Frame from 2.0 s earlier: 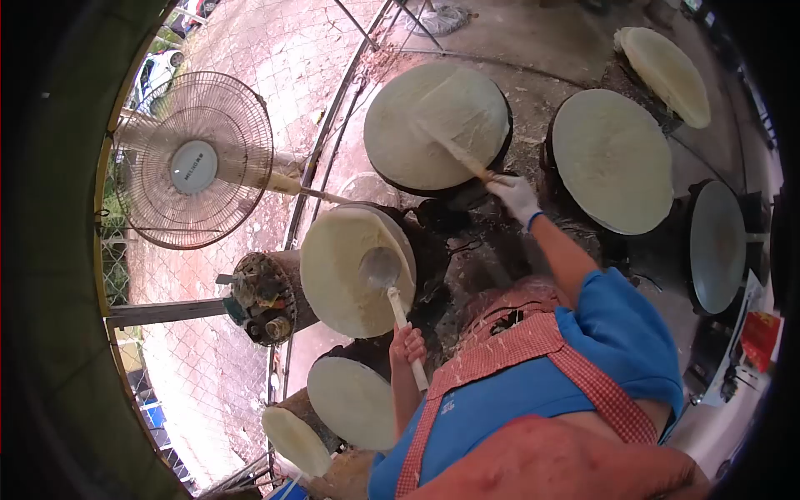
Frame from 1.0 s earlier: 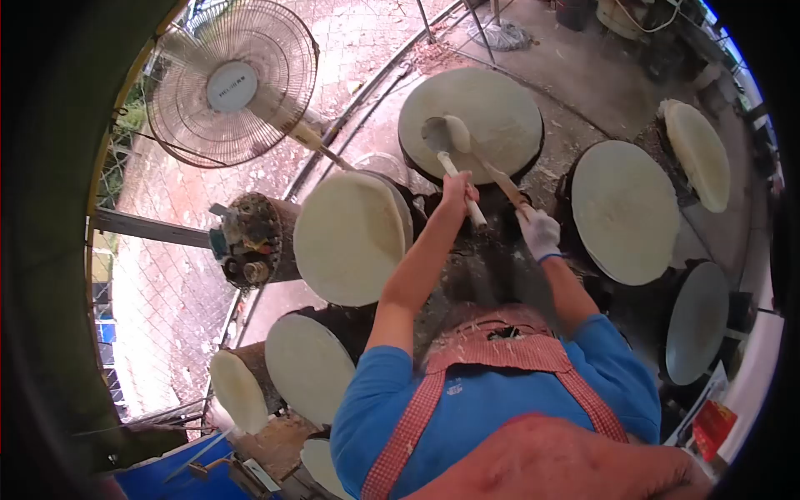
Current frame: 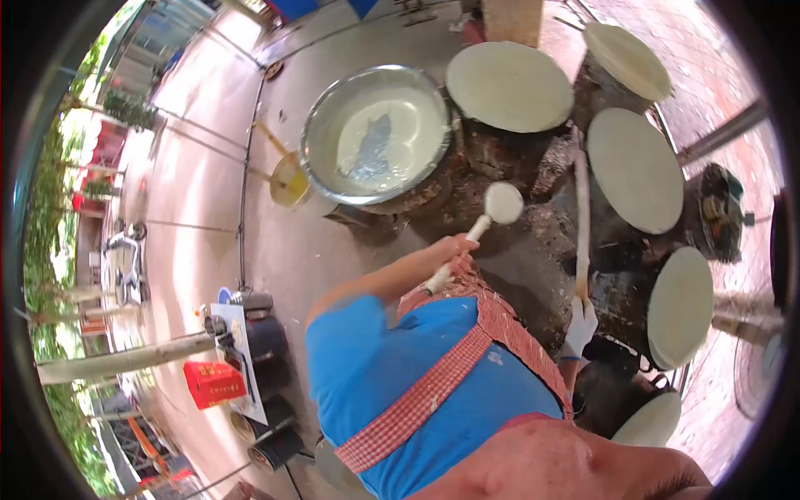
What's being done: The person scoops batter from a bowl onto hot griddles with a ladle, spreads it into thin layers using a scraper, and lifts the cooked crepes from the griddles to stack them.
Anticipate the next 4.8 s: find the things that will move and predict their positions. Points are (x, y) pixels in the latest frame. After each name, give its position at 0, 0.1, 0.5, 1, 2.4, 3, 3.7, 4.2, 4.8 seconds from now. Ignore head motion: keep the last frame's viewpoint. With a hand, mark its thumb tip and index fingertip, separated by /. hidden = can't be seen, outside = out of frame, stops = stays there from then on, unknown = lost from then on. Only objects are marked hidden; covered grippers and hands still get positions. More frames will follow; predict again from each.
ladle with pale handle: (478, 230) (431, 206) (337, 161) (339, 134) (310, 100) (274, 141) (320, 111) (399, 379) (366, 486)
long wooden scraper: (582, 225) (534, 196) (394, 134) (381, 115) (360, 109) (337, 152) (378, 169) (370, 389) (322, 466)
left hand: (477, 245)/(473, 241) (431, 222)/(428, 218) (343, 163)/(342, 163) (343, 141)/(338, 137) (309, 110)/(312, 109) (271, 143)/(274, 145) (294, 132)/(313, 121) (395, 371)/(388, 361) (363, 477)/(371, 490)
right hand: (578, 300)/(581, 295) (550, 266)/(553, 262) (417, 151)/(430, 151) (391, 133)/(405, 136) (380, 133)/(390, 128) (357, 191)/(366, 194) (353, 250)/(360, 254) (315, 390)/(319, 390) (301, 432)/(300, 437)

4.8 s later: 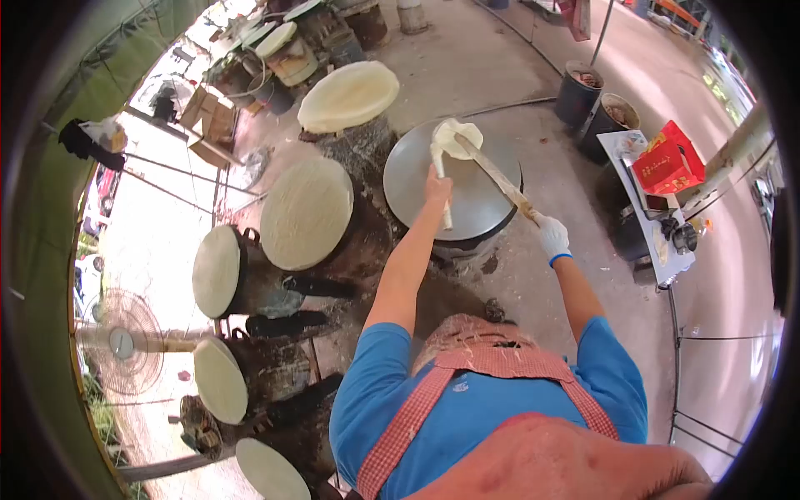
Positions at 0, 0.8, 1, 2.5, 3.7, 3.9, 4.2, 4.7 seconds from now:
ladle with pale handle: (440, 167) (386, 227) (368, 226) (401, 331) (388, 363) (370, 355) (354, 352) (352, 372)
long wooden scraper: (498, 177) (504, 165) (450, 167) (466, 169) (462, 202) (542, 228) (433, 253) (461, 260)
left hand: (447, 181)/(433, 162) (393, 258)/(382, 233) (376, 261)/(364, 236) (406, 340)/(405, 350) (396, 375)/(399, 366) (375, 377)/(379, 364) (359, 382)/(362, 360) (356, 401)/(364, 381)
right hand: (538, 221)/(538, 209) (507, 192)/(509, 186) (480, 202)/(483, 196) (500, 170)/(496, 172) (526, 189)/(524, 191) (585, 255)/(580, 251) (467, 289)/(469, 279) (483, 285)/(488, 278)

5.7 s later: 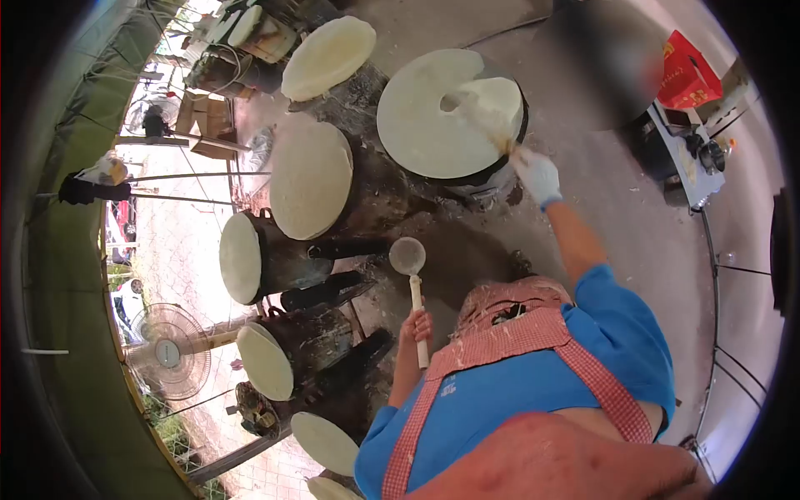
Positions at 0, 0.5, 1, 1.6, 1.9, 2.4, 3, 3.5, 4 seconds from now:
ladle with pale handle: (415, 290) (412, 294) (397, 303) (383, 233) (404, 170) (394, 243) (357, 318) (344, 334) (346, 322)
long wooden scraper: (490, 127) (498, 73) (483, 146) (516, 100) (519, 128) (428, 175) (383, 208) (319, 254) (309, 250)
left hand: (416, 311)/(422, 306) (423, 319)/(420, 334) (401, 319)/(395, 333) (387, 248)/(384, 262) (425, 178)/(412, 176) (396, 253)/(401, 253) (360, 323)/(368, 340) (348, 343)/(353, 349) (350, 332)/(352, 325)
right hand: (520, 170)/(524, 166) (514, 117)/(514, 111) (516, 180)/(515, 179) (544, 145)/(546, 141) (549, 175)/(552, 168) (507, 219)/(504, 203) (438, 210)/(432, 192) (341, 207)/(328, 203) (314, 192)/(313, 189)

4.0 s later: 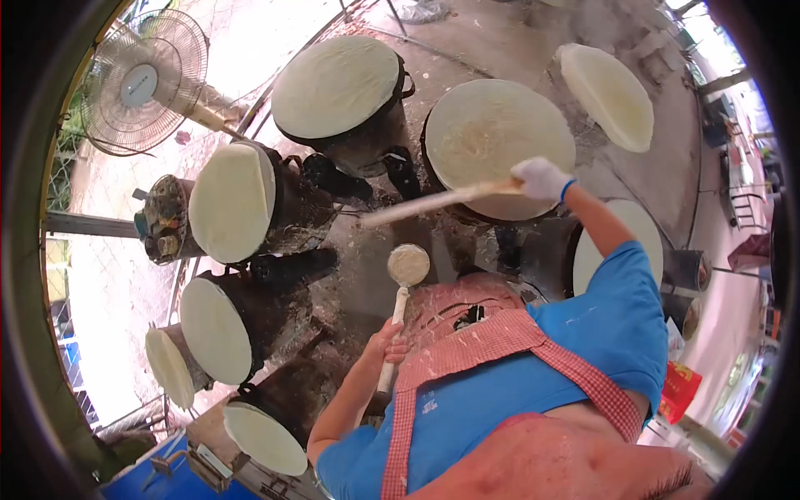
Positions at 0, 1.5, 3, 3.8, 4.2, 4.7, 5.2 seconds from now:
ladle with pale handle: (400, 306) (386, 277) (311, 396) (325, 459) (303, 465) (315, 467) (354, 480)
long wooden scraper: (440, 201) hidden (155, 211) (112, 350) (152, 424) (202, 425) (216, 435)
large thin round crepe: (500, 147) (600, 98) (600, 98) hidden hidden hidden hidden
large thin round crepe: (232, 203) (232, 203) (189, 251) (160, 335) (123, 399) (170, 393) (170, 393)
left hand: (399, 324)/(401, 313) (387, 290)/(391, 289) (323, 405)/(319, 397) (339, 462)/(339, 463) (313, 468)/(306, 463) (322, 469)/(317, 464) (361, 481)/(357, 478)
right hand: (521, 183)/(522, 179) (544, 104)/(545, 97) (193, 230)/(195, 216) (117, 333)/(115, 323) (128, 385)/(126, 384) (199, 400)/(193, 393) (229, 416)/(228, 407)

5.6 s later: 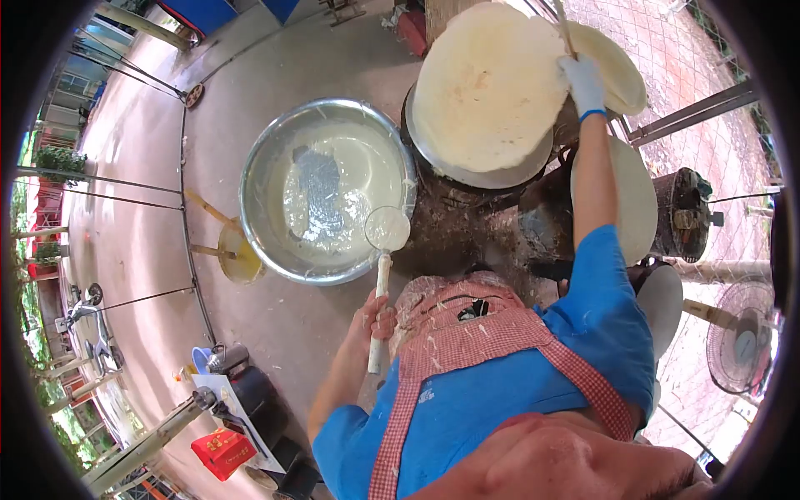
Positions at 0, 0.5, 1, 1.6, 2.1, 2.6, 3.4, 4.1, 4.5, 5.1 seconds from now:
ladle with pale handle: (382, 275) (439, 232) (445, 233) (351, 246) (335, 177) (316, 181) (185, 128) (224, 204) (354, 228) (482, 108)
long wooden scraper: (564, 27) outside (560, 54) (437, 126) (354, 169) (365, 164) (308, 85) (348, 195) (444, 272) (539, 151)
large thin round crepe: (489, 87) (563, 69) (605, 62) stops
left hand: (384, 295)/(384, 285) (432, 254)/(442, 243) (440, 259)/(442, 272) (357, 255)/(356, 252) (336, 175)/(335, 179) (324, 186)/(313, 182) (194, 150)/(202, 140) (231, 249)/(236, 235) (349, 219)/(341, 231) (485, 119)/(481, 97)
right hand: (563, 59)/(569, 63) (649, 15)/(650, 13) (605, 87)/(605, 86) (490, 137)/(491, 127) (387, 192)/(394, 183) (388, 193)/(396, 183) (372, 143)/(382, 112) (402, 271)/(406, 262) (471, 319)/(480, 308) (550, 206)/(553, 201)

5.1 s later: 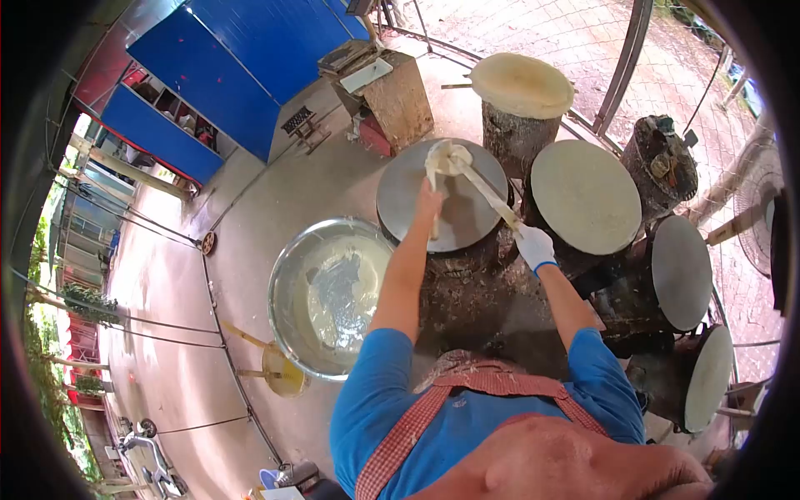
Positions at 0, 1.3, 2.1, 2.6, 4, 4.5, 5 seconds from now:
ladle with pale handle: (434, 182) (373, 261) (365, 312) (367, 335) (350, 374) (333, 386) (347, 379)
long wooden scraper: (488, 194) (433, 192) (441, 191) (466, 160) (513, 223) (470, 246) (441, 260)
left hand: (440, 190)/(430, 174) (378, 292)/(365, 269) (384, 329)/(362, 320) (389, 349)/(365, 342) (361, 387)/(359, 385) (336, 407)/(336, 411) (350, 404)/(354, 382)
right hand: (518, 233)/(521, 228) (463, 220)/(463, 218) (491, 199)/(492, 206) (486, 170)/(486, 176) (554, 272)/(551, 269) (481, 300)/(487, 294) (464, 282)/(468, 278)

